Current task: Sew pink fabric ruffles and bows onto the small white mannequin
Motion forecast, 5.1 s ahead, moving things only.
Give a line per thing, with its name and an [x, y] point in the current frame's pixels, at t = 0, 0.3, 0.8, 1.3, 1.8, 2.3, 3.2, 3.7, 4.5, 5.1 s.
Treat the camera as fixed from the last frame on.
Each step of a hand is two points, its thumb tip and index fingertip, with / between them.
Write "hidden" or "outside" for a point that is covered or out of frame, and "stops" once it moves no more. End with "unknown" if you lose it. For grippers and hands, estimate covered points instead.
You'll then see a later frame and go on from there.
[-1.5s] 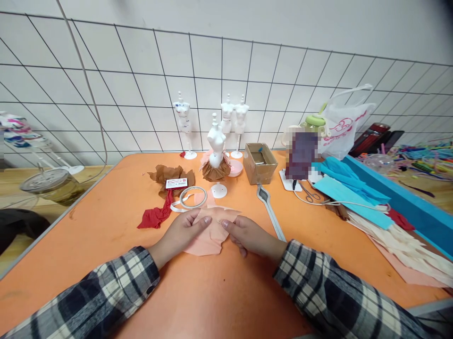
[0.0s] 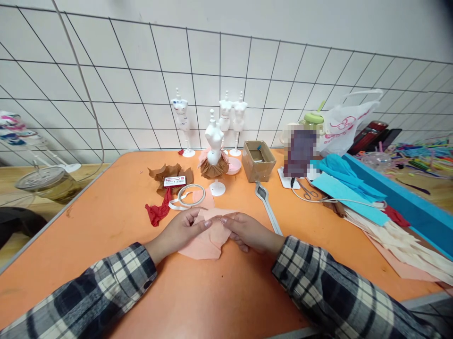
small black thread snips: [222, 220] [219, 227] [220, 233] [215, 236] [214, 236] [221, 217] [218, 225] [218, 223] [215, 229] [219, 221]
left hand: [212, 222]/[214, 221] [211, 221]/[211, 218] [208, 212]/[204, 193] [208, 215]/[207, 194] [209, 215]/[209, 195] [212, 219]/[219, 218] [214, 222]/[217, 217] [212, 221]/[216, 207] [214, 230]/[217, 210] [211, 219]/[217, 216]
right hand: [220, 219]/[216, 229] [217, 227]/[222, 241] [217, 228]/[224, 242] [214, 233]/[224, 250] [212, 234]/[224, 248] [221, 216]/[229, 232] [218, 220]/[220, 234] [218, 220]/[221, 233] [215, 227]/[222, 240] [220, 218]/[225, 235]

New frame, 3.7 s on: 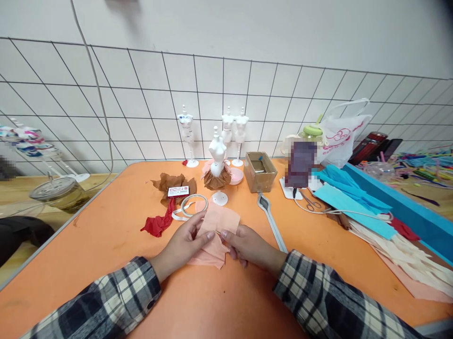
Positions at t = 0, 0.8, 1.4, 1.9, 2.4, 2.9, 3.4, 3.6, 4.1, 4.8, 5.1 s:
large pink crepe paper sheet: [214, 241] [216, 244] [214, 245] [217, 251] [213, 252] [214, 254] [215, 259] [214, 259] [214, 253] [214, 247] [214, 247]
left hand: [216, 233]/[219, 218] [218, 243]/[220, 222] [215, 231]/[220, 228] [218, 242]/[222, 226] [212, 229]/[216, 234] [214, 231]/[214, 239] [215, 232]/[212, 243] [213, 230]/[214, 240] [214, 231]/[212, 230] [216, 230]/[216, 226] [216, 230]/[213, 222]
right hand: [221, 231]/[224, 245] [219, 238]/[225, 253] [223, 230]/[228, 247] [222, 232]/[228, 244] [220, 240]/[217, 243] [220, 240]/[227, 249] [217, 246]/[222, 249] [216, 246]/[216, 244] [221, 233]/[217, 235] [224, 226]/[226, 241] [224, 227]/[228, 244]

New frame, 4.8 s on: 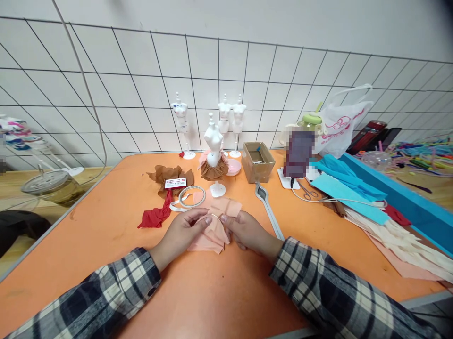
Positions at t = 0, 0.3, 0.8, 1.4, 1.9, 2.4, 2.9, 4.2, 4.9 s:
large pink crepe paper sheet: [212, 235] [211, 235] [211, 234] [214, 235] [211, 237] [209, 235] [211, 235] [216, 248] [214, 253]
small pink crepe paper piece: [226, 207] [225, 206] [226, 205] [224, 204] [224, 203] [218, 206] [211, 204] [217, 207] [215, 213]
small black thread snips: [220, 218] [219, 218] [221, 217] [221, 220] [221, 217] [221, 217] [229, 218] [222, 226] [218, 232]
left hand: [214, 219]/[214, 216] [214, 219]/[211, 212] [213, 218]/[214, 220] [215, 220]/[214, 225] [214, 220]/[215, 216] [214, 219]/[216, 215] [213, 219]/[210, 204] [218, 231]/[223, 216] [221, 236]/[217, 222]
right hand: [221, 215]/[224, 229] [221, 216]/[226, 233] [222, 215]/[227, 231] [221, 219]/[229, 233] [223, 217]/[222, 227] [223, 215]/[222, 221] [231, 207]/[228, 222] [222, 223]/[226, 236] [219, 232]/[225, 237]

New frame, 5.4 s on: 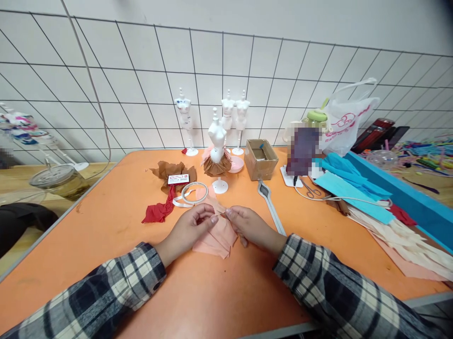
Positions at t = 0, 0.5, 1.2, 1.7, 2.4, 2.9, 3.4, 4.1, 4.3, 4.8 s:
small pink crepe paper piece: [216, 207] [213, 206] [217, 223] [219, 226] [218, 217] stops
small black thread snips: [225, 215] [223, 218] [225, 225] [219, 223] [228, 225] [224, 222] [222, 220] [225, 225] [223, 224] [228, 228]
left hand: [219, 219]/[216, 214] [217, 219]/[214, 198] [222, 225]/[222, 229] [223, 230]/[221, 236] [221, 222]/[223, 221] [220, 225]/[222, 206] [218, 222]/[213, 224] [220, 226]/[214, 229] stops
right hand: [227, 210]/[230, 224] [226, 212]/[234, 229] [223, 214]/[223, 223] [220, 218]/[218, 222] [225, 213]/[218, 214] [225, 216]/[218, 209] [226, 217]/[221, 219] stops

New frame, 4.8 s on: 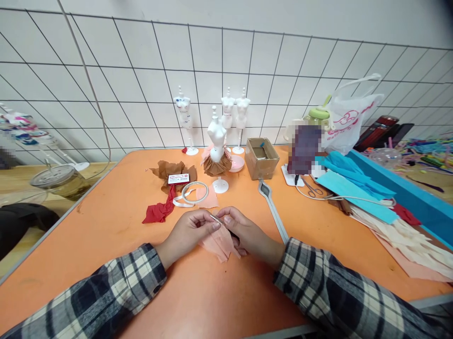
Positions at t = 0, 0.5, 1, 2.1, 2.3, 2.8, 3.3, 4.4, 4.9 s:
large pink crepe paper sheet: [220, 244] [220, 244] [220, 244] [220, 244] [220, 244] [220, 244] [220, 244] [208, 235] [220, 226]
small pink crepe paper piece: [217, 218] [214, 215] [218, 219] [218, 219] [218, 220] [201, 196] [198, 195] [201, 199] [201, 199]
small black thread snips: [227, 228] [230, 229] [228, 227] [236, 218] [231, 215] [224, 191] [218, 198] [223, 228] [236, 216]
left hand: [220, 226]/[215, 228] [217, 219]/[212, 222] [218, 222]/[212, 225] [216, 223]/[214, 225] [214, 227]/[214, 229] [192, 206]/[193, 202] [191, 196]/[191, 198] [179, 190]/[184, 189] [221, 232]/[227, 228]
right hand: [223, 216]/[218, 222] [223, 215]/[219, 219] [222, 215]/[220, 222] [229, 210]/[222, 207] [221, 222]/[224, 223] [216, 198]/[218, 196] [220, 202]/[210, 195] [222, 233]/[225, 230] [228, 225]/[227, 211]

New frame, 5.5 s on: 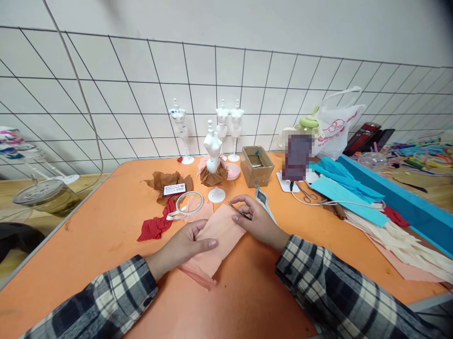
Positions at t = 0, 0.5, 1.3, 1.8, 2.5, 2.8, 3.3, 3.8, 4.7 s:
large pink crepe paper sheet: [214, 244] [205, 218] [211, 225] stops
small black thread snips: [242, 213] [234, 220] [226, 231] stops
left hand: [219, 242]/[223, 232] [207, 223]/[208, 219] [212, 230]/[218, 223] [213, 230]/[216, 224] stops
right hand: [232, 218]/[231, 206] [237, 215]/[237, 236] [227, 230]/[231, 249] [225, 230]/[232, 249] [228, 227]/[225, 242] [228, 227]/[226, 243] stops

